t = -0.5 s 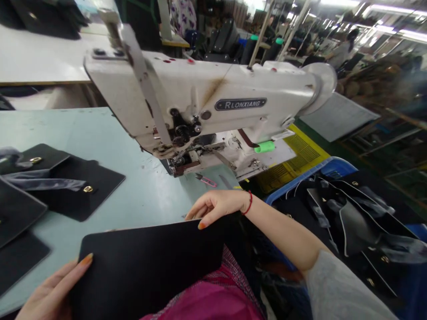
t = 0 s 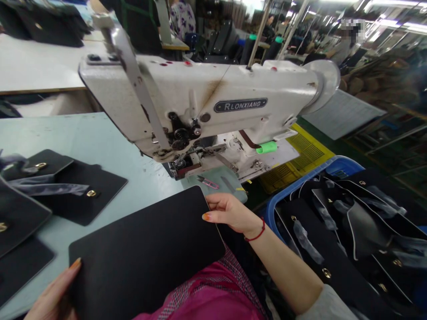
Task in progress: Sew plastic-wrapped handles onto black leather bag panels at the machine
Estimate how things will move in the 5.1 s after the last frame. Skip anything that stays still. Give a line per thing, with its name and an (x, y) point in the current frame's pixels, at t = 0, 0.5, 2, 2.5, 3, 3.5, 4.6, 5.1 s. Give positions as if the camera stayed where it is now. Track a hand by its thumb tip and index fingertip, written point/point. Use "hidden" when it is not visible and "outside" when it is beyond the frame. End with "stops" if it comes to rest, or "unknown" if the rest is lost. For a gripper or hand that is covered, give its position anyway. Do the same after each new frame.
black leather bag panel with plastic-wrapped handle: (145, 253) (151, 264) (145, 275) (136, 270) (128, 270) (131, 269) (127, 268) (93, 235)
right hand: (205, 220)/(192, 208) (216, 219)/(204, 202) (156, 245)/(153, 249) (152, 242)/(142, 244) (139, 248)/(120, 248) (137, 247)/(123, 249) (164, 226)/(168, 235) (165, 226)/(147, 235)

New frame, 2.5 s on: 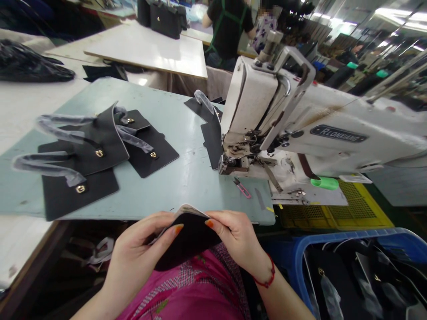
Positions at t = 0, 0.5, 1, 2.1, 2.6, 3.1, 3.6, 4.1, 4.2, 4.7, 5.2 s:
black leather bag panel with plastic-wrapped handle: (187, 238) (186, 236) (189, 236) (178, 232) (163, 192) (185, 204) (204, 148) (208, 158) (209, 158) (210, 147) (209, 149)
left hand: (179, 228)/(181, 224) (185, 229)/(191, 228) (190, 229)/(197, 230) (165, 220)/(167, 213) (174, 243)/(188, 233) unknown
right hand: (206, 222)/(195, 219) (199, 223)/(186, 215) (197, 221)/(188, 217) (212, 212)/(208, 221) (215, 214)/(193, 212) (196, 227)/(194, 239) (218, 176)/(215, 188) (224, 165)/(218, 178) stops

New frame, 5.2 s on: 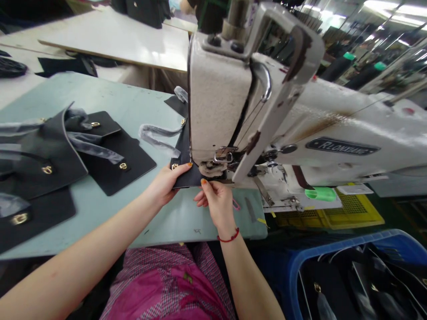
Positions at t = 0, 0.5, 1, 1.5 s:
black leather bag panel with plastic-wrapped handle: (185, 160) (183, 162) (181, 160) (178, 153)
left hand: (193, 165)/(191, 164) (193, 172)/(195, 172) (193, 168)/(195, 167) (190, 169)/(189, 168)
right hand: (203, 179)/(198, 192) (201, 179)/(196, 195) (200, 181)/(192, 194) (196, 189)/(188, 197)

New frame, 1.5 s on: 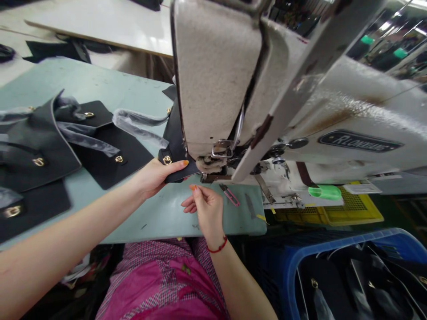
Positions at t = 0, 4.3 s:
black leather bag panel with plastic-wrapped handle: (175, 147) (127, 194)
left hand: (188, 164)/(187, 162) (166, 192)/(174, 178)
right hand: (195, 185)/(186, 193) (202, 183)/(207, 199)

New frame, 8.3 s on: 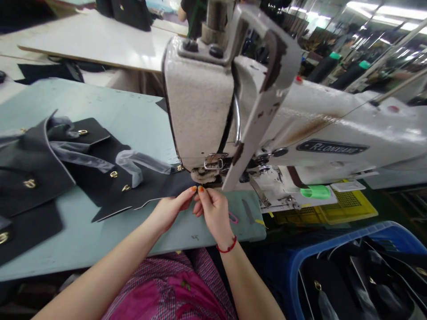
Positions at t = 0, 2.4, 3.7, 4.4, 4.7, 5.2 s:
black leather bag panel with plastic-wrapped handle: (148, 188) (151, 234) (189, 251) (190, 246) (189, 231) (186, 212)
left hand: (193, 190)/(186, 204) (192, 182)/(189, 173) (188, 211)/(186, 209) (191, 206)/(190, 206) (191, 194)/(191, 193) (190, 181)/(190, 178)
right hand: (200, 188)/(196, 203) (190, 186)/(194, 205) (198, 230)/(197, 236) (199, 222)/(199, 234) (196, 207)/(198, 219) (195, 192)/(198, 204)

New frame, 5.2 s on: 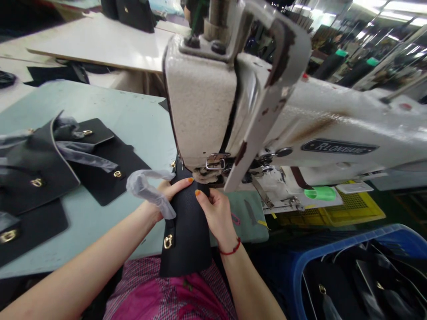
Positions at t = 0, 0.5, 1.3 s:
black leather bag panel with plastic-wrapped handle: (188, 212) (188, 200) (175, 193)
right hand: (197, 191)/(200, 204) (202, 184)/(208, 201) (203, 184)/(198, 197)

